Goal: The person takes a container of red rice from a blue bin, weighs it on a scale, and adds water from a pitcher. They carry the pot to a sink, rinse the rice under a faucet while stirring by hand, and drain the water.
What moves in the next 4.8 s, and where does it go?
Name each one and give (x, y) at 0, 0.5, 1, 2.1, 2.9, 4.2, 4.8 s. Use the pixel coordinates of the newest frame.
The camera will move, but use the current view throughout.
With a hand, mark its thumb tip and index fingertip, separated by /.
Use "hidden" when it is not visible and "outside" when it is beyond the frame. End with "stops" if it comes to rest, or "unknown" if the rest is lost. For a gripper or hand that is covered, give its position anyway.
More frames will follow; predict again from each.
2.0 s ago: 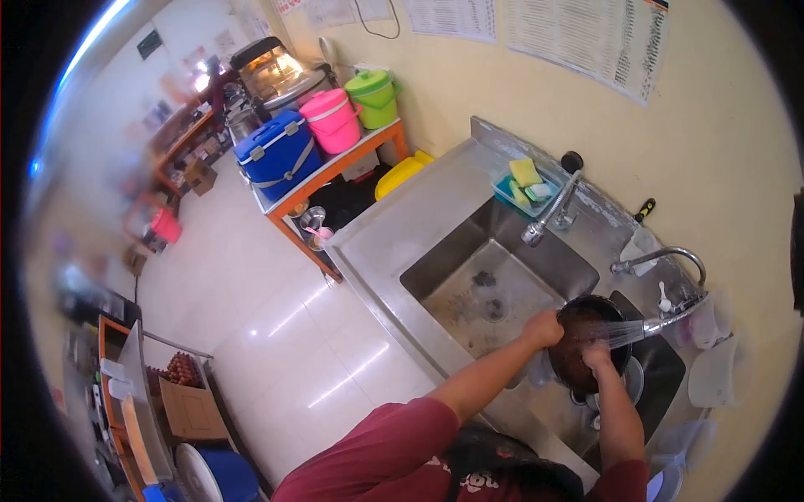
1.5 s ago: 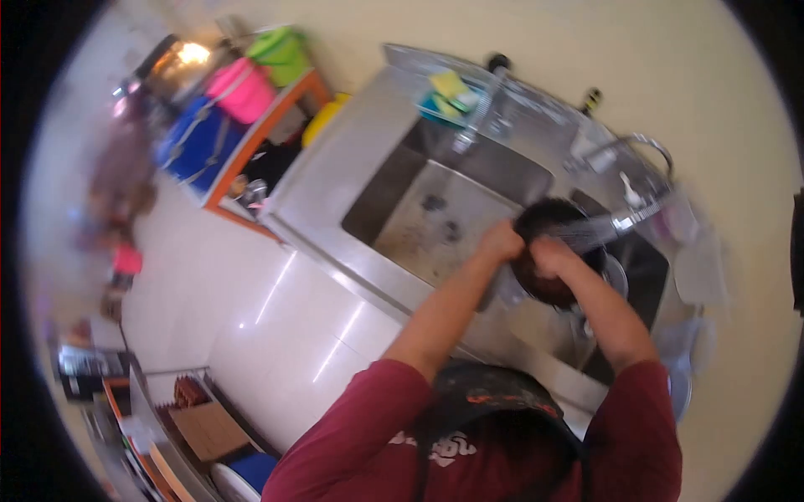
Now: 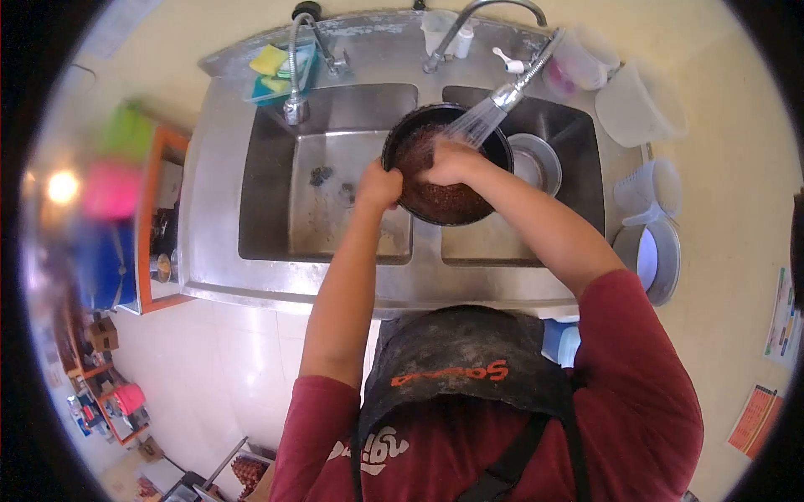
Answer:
left hand: (393, 171)/(392, 165) (394, 171)/(393, 166) (392, 151)/(381, 148) (391, 152)/(387, 154) stops
right hand: (431, 171)/(435, 144) (461, 194)/(446, 161) (406, 161)/(412, 152) (443, 185)/(425, 155) (429, 195)/(414, 163) (459, 198)/(439, 185) (436, 176)/(432, 154)

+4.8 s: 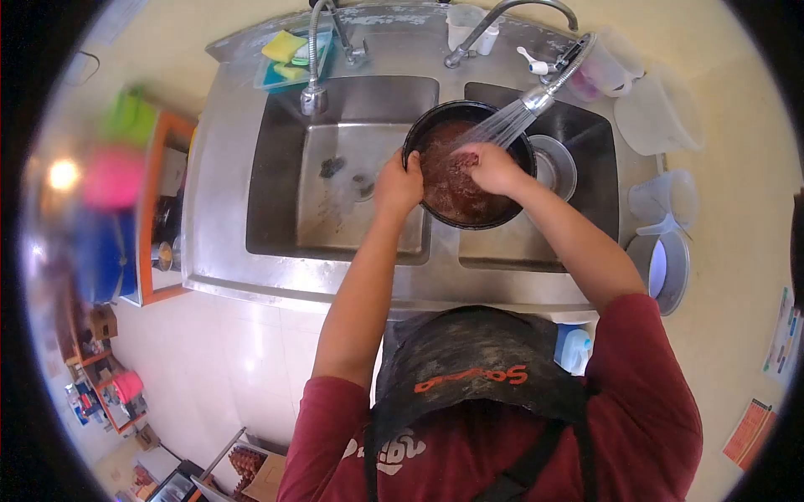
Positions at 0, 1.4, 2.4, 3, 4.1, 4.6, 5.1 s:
black-lined white pot of red rice: (469, 164) (471, 165) (469, 164) (468, 165) (465, 167) (462, 200) (452, 214)
left hand: (415, 152)/(410, 150) (415, 153)/(411, 156) (414, 154)/(410, 156) (413, 155)/(410, 155) (410, 171)/(405, 166) (405, 206)/(405, 195) (407, 219)/(409, 206)
right hand: (459, 176)/(455, 153) (452, 190)/(443, 147) (452, 202)/(470, 159) (532, 152)/(537, 146) (532, 186)/(541, 182) (530, 193)/(498, 183) (516, 200)/(494, 190)

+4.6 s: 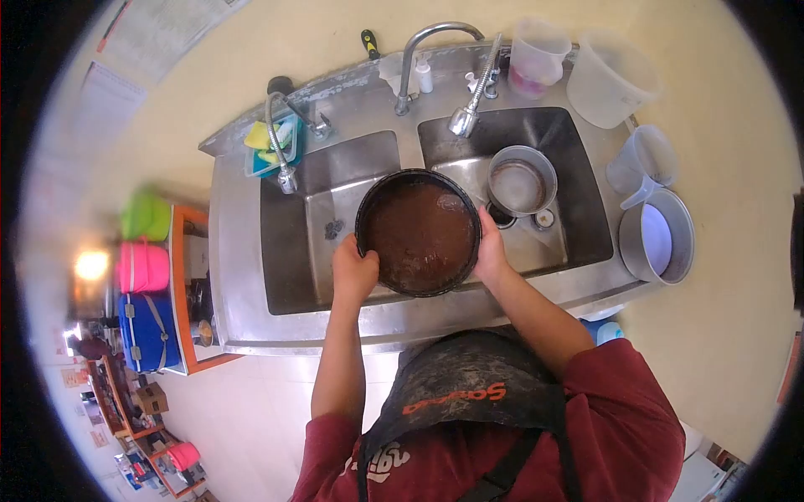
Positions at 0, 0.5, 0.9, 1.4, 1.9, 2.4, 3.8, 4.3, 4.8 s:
black-lined white pot of red rice: (418, 232) (414, 247) (414, 246) (411, 248) (413, 248) (414, 245) (426, 241) stops
left hand: (368, 250)/(368, 241) (364, 260)/(365, 249) (366, 258)/(369, 249) (365, 258)/(366, 255) (370, 254)/(370, 254) (375, 249)/(376, 248) (394, 232)/(388, 238) (391, 232)/(387, 236) (399, 231)/(393, 233)

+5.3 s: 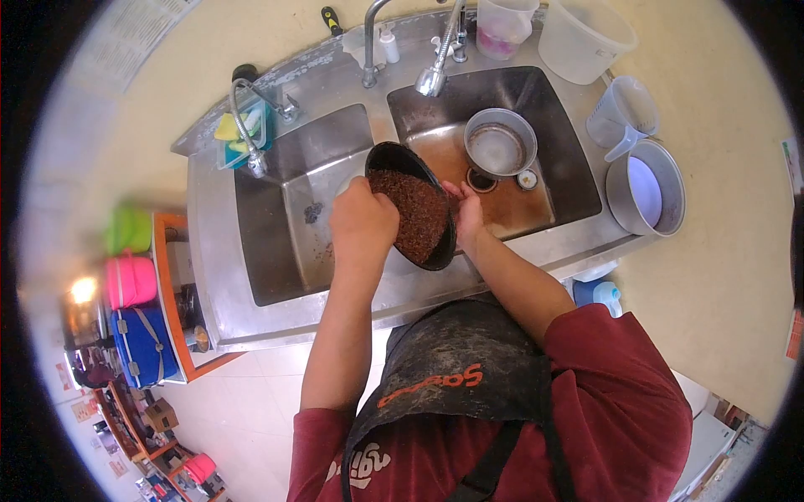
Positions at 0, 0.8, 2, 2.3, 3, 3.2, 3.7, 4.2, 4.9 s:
left hand: (375, 194)/(368, 196) (383, 187)/(376, 190) (397, 182)/(387, 188) (400, 181)/(390, 187) (404, 183)/(394, 188) (405, 183)/(395, 188) (410, 182)/(399, 186) (414, 180)/(405, 188) (419, 182)/(409, 190)

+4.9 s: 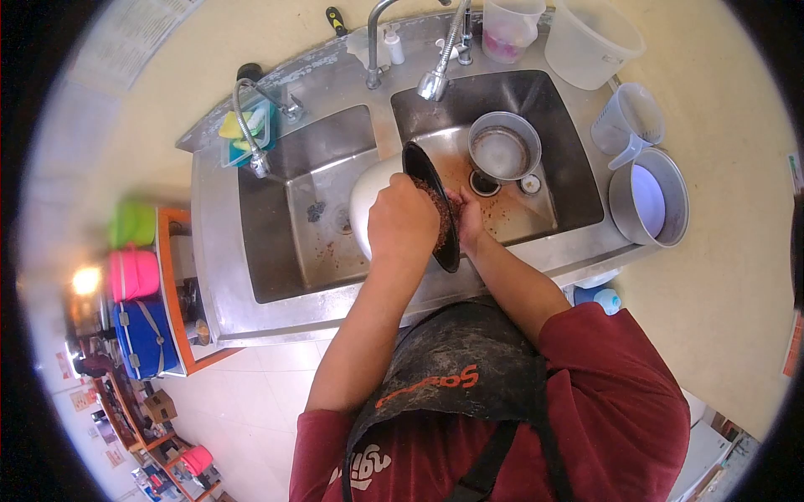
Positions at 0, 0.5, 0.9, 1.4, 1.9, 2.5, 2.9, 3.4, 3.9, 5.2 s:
black-lined white pot of red rice: (410, 208) (410, 209) (411, 209) (410, 210) (395, 224) (374, 256) (374, 259) (379, 257) (381, 254) (385, 264)
left hand: (417, 189)/(407, 196) (419, 191)/(410, 198) (423, 191)/(413, 198) (422, 191)/(413, 199) (351, 236)/(344, 233) (342, 298)/(340, 290) (351, 305)/(349, 295) (348, 302)/(351, 294) (349, 297)/(351, 289) (343, 297)/(345, 288)
right hand: (461, 187)/(436, 188) (461, 187)/(435, 189) (461, 189)/(437, 189) (459, 190)/(434, 191) (462, 187)/(441, 188) (417, 145)/(404, 155) (404, 231)/(402, 219) (604, 84)/(602, 91) (435, 139)/(436, 156) (433, 235)/(451, 231)

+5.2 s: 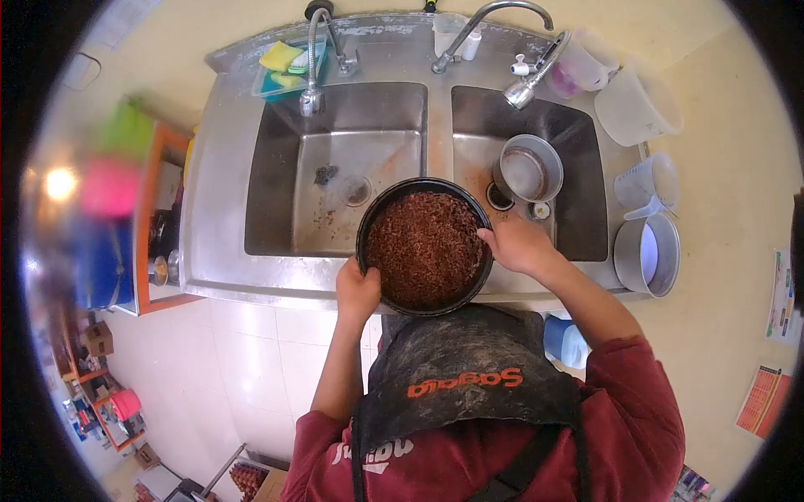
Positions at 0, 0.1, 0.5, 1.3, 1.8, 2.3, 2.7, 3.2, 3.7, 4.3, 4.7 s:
black-lined white pot of red rice: (425, 246) (426, 245) (421, 246) (427, 251) (426, 251) (426, 250) (426, 250) (431, 233) (443, 157) (446, 153) (451, 147)
left hand: (370, 269)/(372, 260) (369, 266)/(371, 257) (367, 260)/(368, 252) (372, 260)/(374, 267) (371, 258)/(373, 270) (372, 262)/(376, 271) (373, 261)/(376, 269) (376, 234)/(367, 230) (390, 161)/(381, 154) (396, 156)/(379, 148) (403, 157)/(399, 148)
right hand: (483, 230)/(497, 232) (471, 226)/(480, 208) (461, 273)/(452, 239) (414, 265)/(421, 261) (433, 270)/(433, 263) (436, 263)/(430, 252) (438, 264)/(442, 254) (444, 253)/(434, 238) (543, 104)/(536, 111) (489, 62)/(487, 62) (517, 133)/(500, 140)

